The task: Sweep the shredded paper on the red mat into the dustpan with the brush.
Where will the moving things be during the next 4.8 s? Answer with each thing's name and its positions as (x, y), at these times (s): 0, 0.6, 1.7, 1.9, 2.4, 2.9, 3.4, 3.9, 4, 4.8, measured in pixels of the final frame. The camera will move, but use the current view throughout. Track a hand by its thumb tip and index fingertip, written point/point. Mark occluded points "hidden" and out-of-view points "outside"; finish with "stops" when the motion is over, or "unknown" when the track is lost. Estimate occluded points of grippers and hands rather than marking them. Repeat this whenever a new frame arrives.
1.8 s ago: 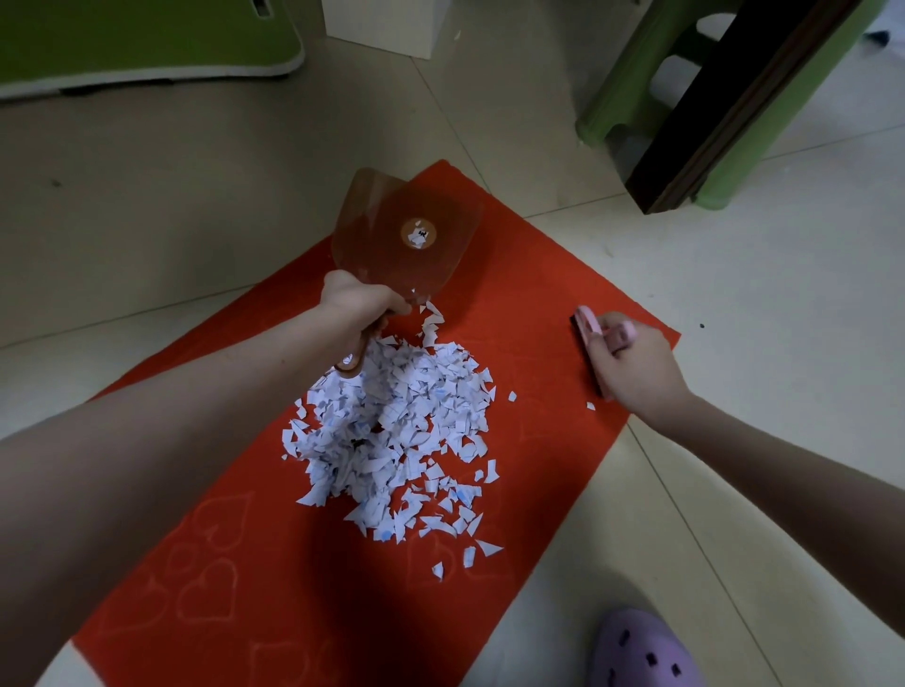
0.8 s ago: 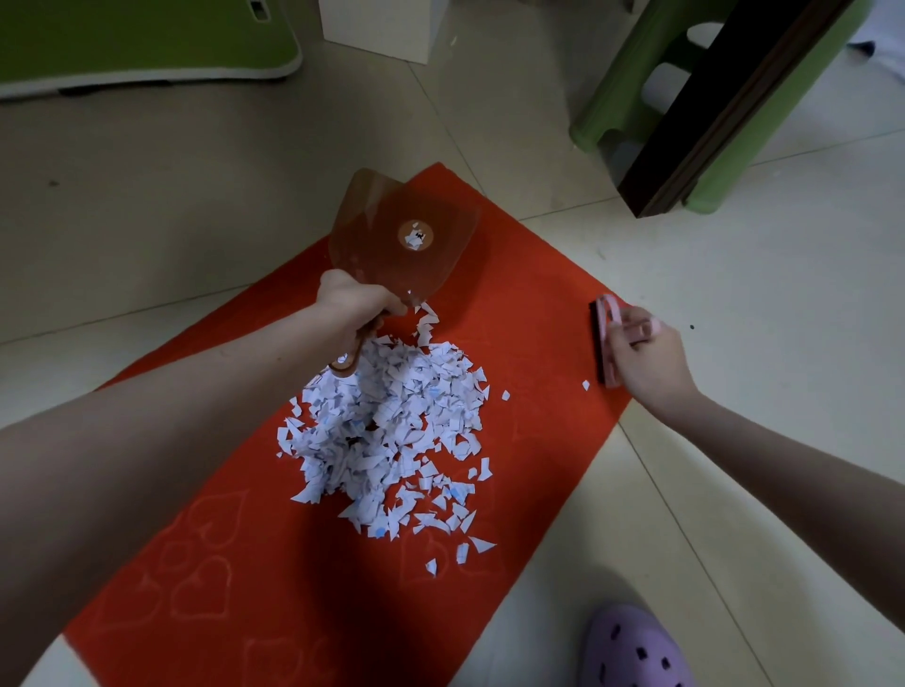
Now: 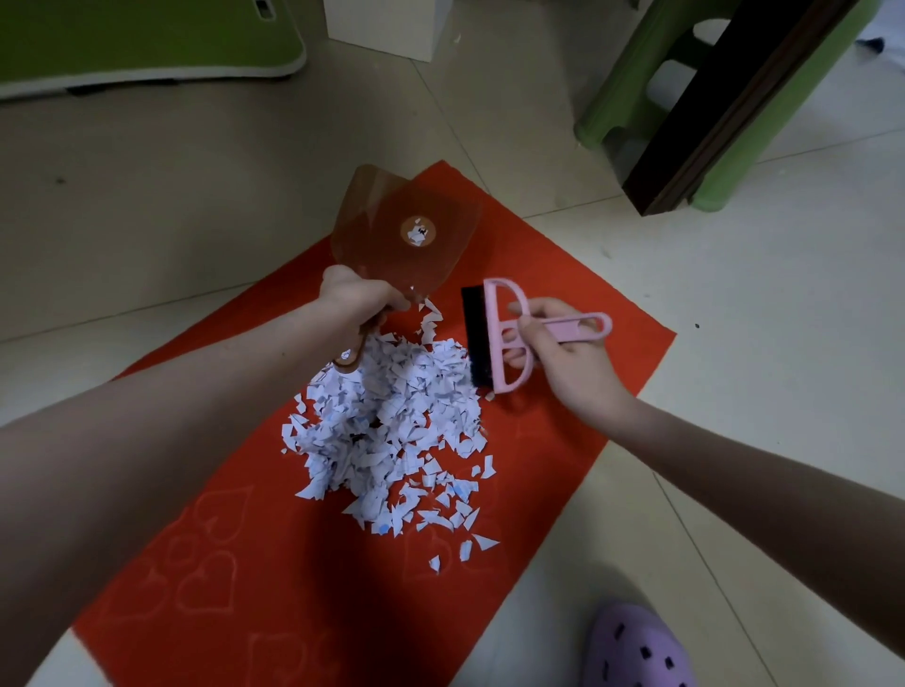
translucent brown dustpan: (403, 235) (337, 193) (294, 169) (282, 173) (285, 173) (320, 187) (342, 190) (335, 192) (338, 196) (352, 198)
pink hand brush: (506, 334) (439, 267) (406, 226) (370, 268) (408, 259) (450, 267) (478, 285) (473, 275) (467, 261) (464, 327)
left hand: (409, 311)/(388, 298) (359, 270)/(335, 261) (324, 249)/(304, 239) (314, 252)/(293, 242) (317, 255)/(294, 245) (344, 269)/(320, 257) (360, 274)/(336, 260) (354, 273)/(330, 263) (356, 276)/(331, 265) (366, 279)/(345, 268)
right hand: (523, 319)/(510, 316) (431, 271)/(437, 273) (397, 227)/(405, 231) (374, 272)/(373, 276) (413, 266)/(412, 269) (446, 272)/(445, 277) (476, 285)/(468, 283) (468, 272)/(464, 274) (463, 261)/(466, 268) (462, 320)/(460, 321)

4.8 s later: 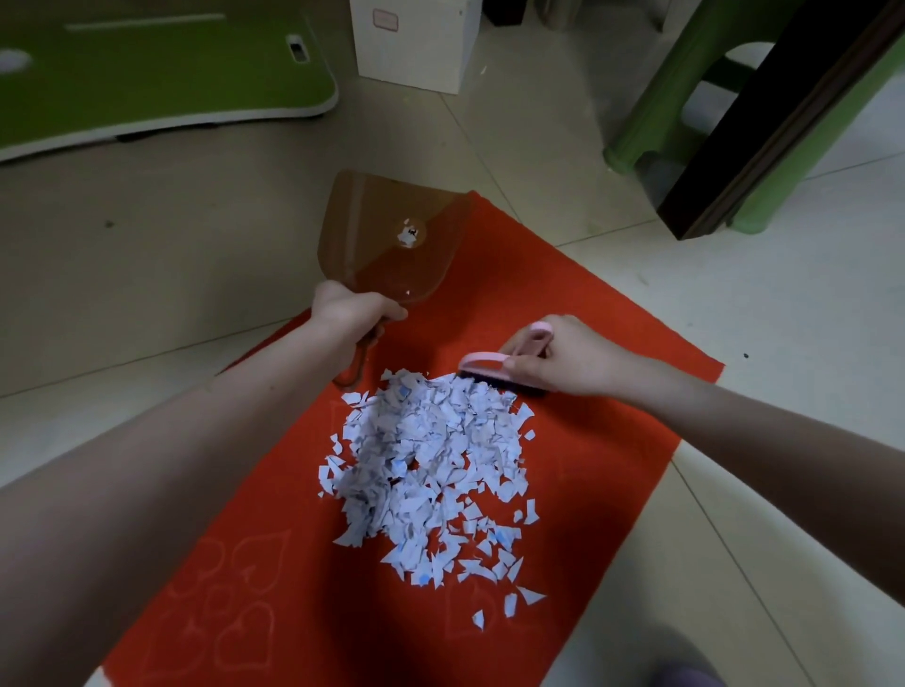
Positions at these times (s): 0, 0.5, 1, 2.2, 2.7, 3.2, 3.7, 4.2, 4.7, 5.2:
translucent brown dustpan: (392, 239) (397, 235) (394, 241) (409, 254) (410, 255) (412, 251) (392, 247) (369, 238) (346, 233) (310, 224)
pink hand brush: (505, 367) (428, 559) (431, 456) (502, 517) (488, 534) (438, 586) (414, 513) (377, 479) (369, 474) (457, 293)
pile of shredded white paper: (428, 467) (430, 458) (409, 457) (424, 448) (428, 449) (428, 449) (413, 441) (424, 446) (436, 435) (418, 449)
left hand: (404, 319)/(384, 308) (409, 317)/(385, 305) (405, 321)/(381, 311) (417, 332)/(395, 323) (418, 335)/(395, 322) (419, 331)/(396, 321) (403, 330)/(378, 319) (387, 322)/(358, 312) (366, 312)/(340, 300) (344, 298)/(321, 293)
right hand: (504, 360)/(500, 360) (433, 545)/(417, 535) (432, 445)/(412, 435) (502, 510)/(483, 508) (477, 519)/(463, 522) (438, 579)/(414, 574) (397, 497)/(392, 489) (365, 444)/(374, 451) (368, 440)/(376, 456) (453, 274)/(445, 270)

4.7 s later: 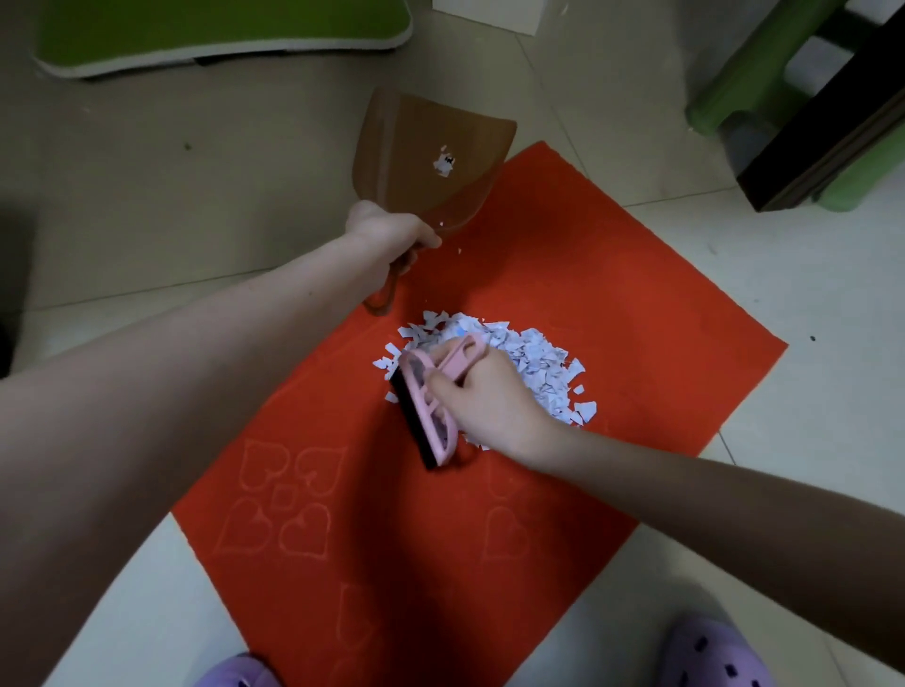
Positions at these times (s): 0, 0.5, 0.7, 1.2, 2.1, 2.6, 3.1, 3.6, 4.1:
translucent brown dustpan: (428, 164) (394, 152) (406, 165) (470, 184) (485, 192) (484, 191) (472, 191) (465, 191) (403, 155)
pink hand brush: (428, 401) (527, 238) (542, 243) (591, 309) (570, 320) (620, 298) (614, 339) (609, 336) (491, 244)
pile of shredded white paper: (495, 373) (470, 385) stops
left hand: (437, 248)/(414, 232) (417, 232)/(398, 224) (423, 244)/(405, 236) (474, 266)/(455, 254) (482, 278)/(463, 262) (481, 274)/(461, 261) (471, 275)/(452, 262) (465, 272)/(444, 261) (424, 235)/(401, 227)
right hand: (431, 369)/(435, 386) (526, 218)/(517, 214) (534, 228)/(550, 234) (597, 304)/(578, 297) (571, 315)/(565, 319) (625, 280)/(621, 284) (617, 311)/(620, 320) (607, 294)/(593, 272) (497, 255)/(502, 262)

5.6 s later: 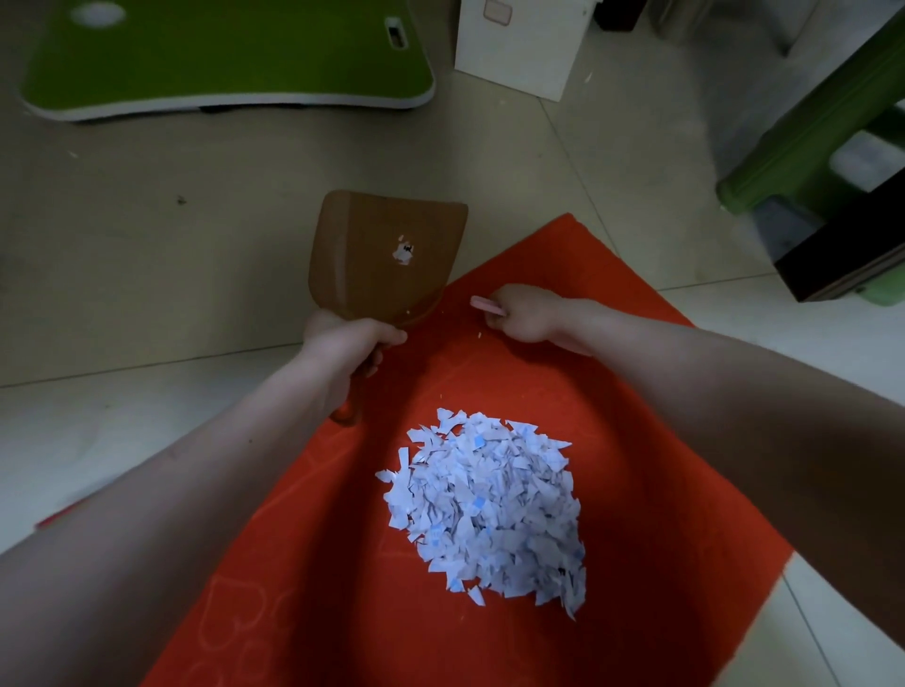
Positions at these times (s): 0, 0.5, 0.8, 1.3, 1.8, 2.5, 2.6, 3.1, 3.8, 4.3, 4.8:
translucent brown dustpan: (385, 259) (390, 262) (383, 258) (385, 266) (388, 259) (357, 259) (355, 263) (374, 260) (384, 267) (386, 267) (390, 270)
pink hand brush: (491, 307) (533, 311) (534, 292) (525, 314) (569, 332) (499, 294) (465, 308) (534, 308) (541, 324) (531, 333) (530, 341)
left hand: (405, 340)/(385, 329) (409, 343)/(390, 333) (405, 338)/(387, 330) (406, 347)/(386, 341) (402, 352)/(378, 341) (379, 348)/(356, 339) (378, 349)/(356, 340) (394, 350)/(372, 338) (401, 356)/(380, 343) (405, 355)/(381, 343) (408, 358)/(385, 346)
right hand: (490, 318)/(503, 325) (484, 334)/(501, 333) (482, 330)/(489, 329) (496, 321)/(512, 316) (512, 294)/(522, 306) (503, 252)/(495, 264) (473, 263)/(463, 271) (543, 266)/(535, 280) (520, 285)/(524, 282) (514, 290)/(519, 289) (517, 299)/(518, 307)

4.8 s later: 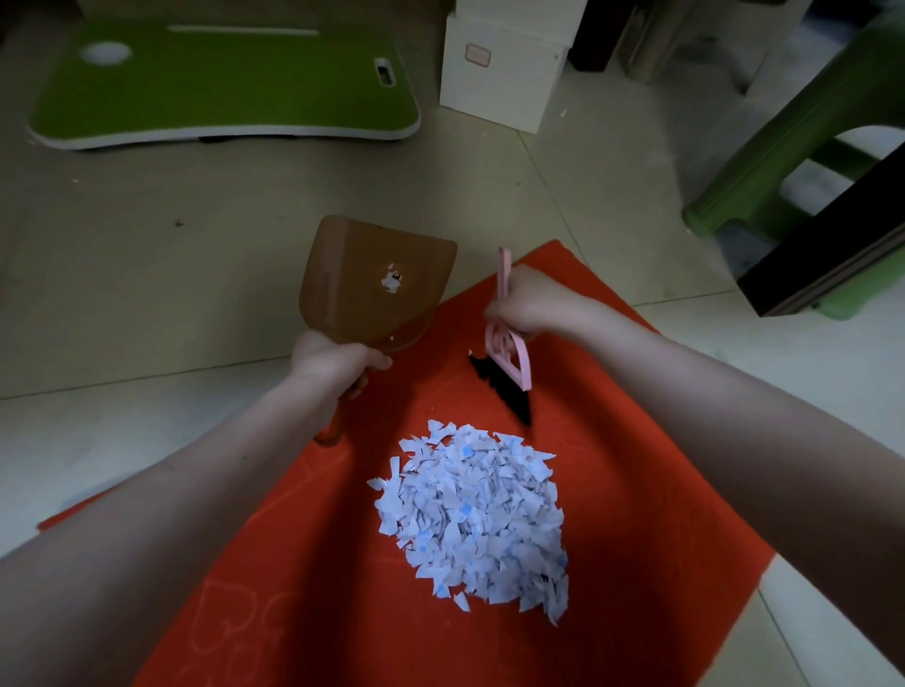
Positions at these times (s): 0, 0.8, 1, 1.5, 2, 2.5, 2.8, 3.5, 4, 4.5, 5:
translucent brown dustpan: (375, 285) (386, 285) (396, 283) (384, 287) (389, 292) (397, 290) (400, 290) (388, 283) (396, 289) (392, 291) (402, 286)
pink hand brush: (506, 351) (571, 283) (575, 340) (571, 350) (574, 336) stops
left hand: (391, 367)/(369, 355) (400, 368)/(379, 354) (408, 366)/(388, 356) (397, 369)/(377, 357) (402, 371)/(384, 362) (410, 366)/(394, 357) (411, 370)/(396, 359) (402, 364)/(385, 353) (409, 369)/(391, 359) (405, 373)/(387, 363) (413, 375)/(394, 367)
right hand: (493, 313)/(495, 320) (551, 282)/(561, 283) (564, 354)/(554, 350) (577, 365)/(536, 354) (473, 347)/(468, 343) (474, 345)/(471, 347) (474, 338)/(481, 339) (480, 354)/(475, 353) (473, 354)/(470, 346) (498, 332)/(490, 335) (440, 298)/(440, 296)

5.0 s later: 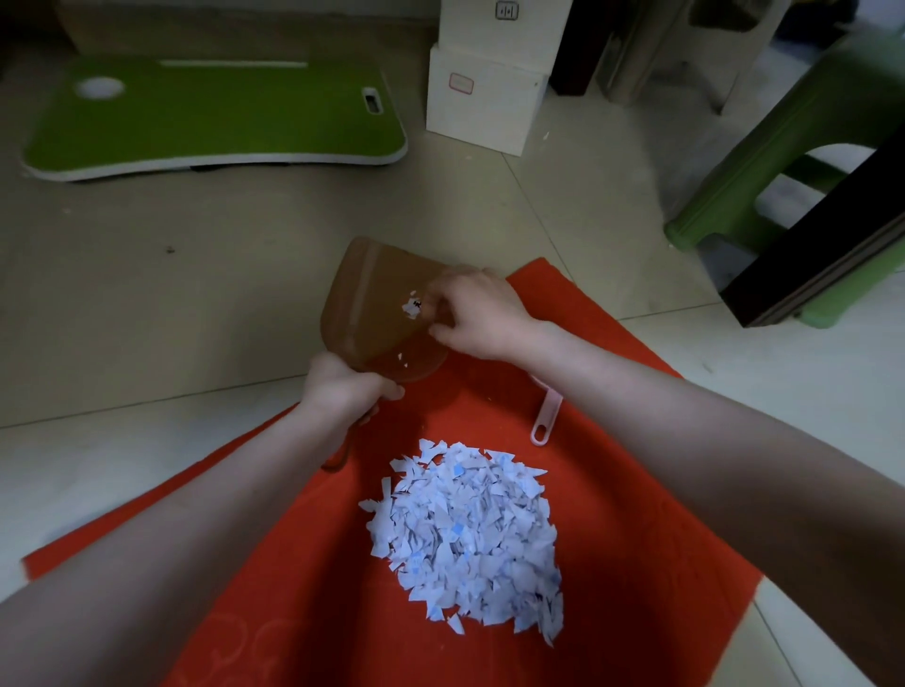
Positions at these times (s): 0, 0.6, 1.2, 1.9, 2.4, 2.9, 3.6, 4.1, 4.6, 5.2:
translucent brown dustpan: (387, 309) (388, 310) (380, 328) (383, 328) (387, 330) (424, 337) (425, 318) (425, 327) (421, 329) (412, 320)
pink hand brush: (553, 394) (565, 370) (577, 427) (569, 401) (534, 470) (574, 502) (594, 497) (572, 481) (552, 484) (531, 441)
left hand: (401, 397)/(381, 389) (391, 400)/(372, 388) (384, 419)/(360, 409) (388, 418)/(365, 408) (391, 419)/(368, 409) (425, 423)/(404, 402) (424, 410)/(403, 392) (421, 416)/(400, 399) (421, 415)/(398, 395) (411, 414)/(388, 398)
right hand: (426, 320)/(426, 317) (561, 406)/(544, 392) (554, 401)/(540, 396) (535, 366)/(523, 364) (513, 431)/(500, 429) (542, 466)/(531, 464) (553, 441)/(543, 441) (535, 426)/(529, 427) (513, 429)/(505, 432) (511, 421)/(505, 423)

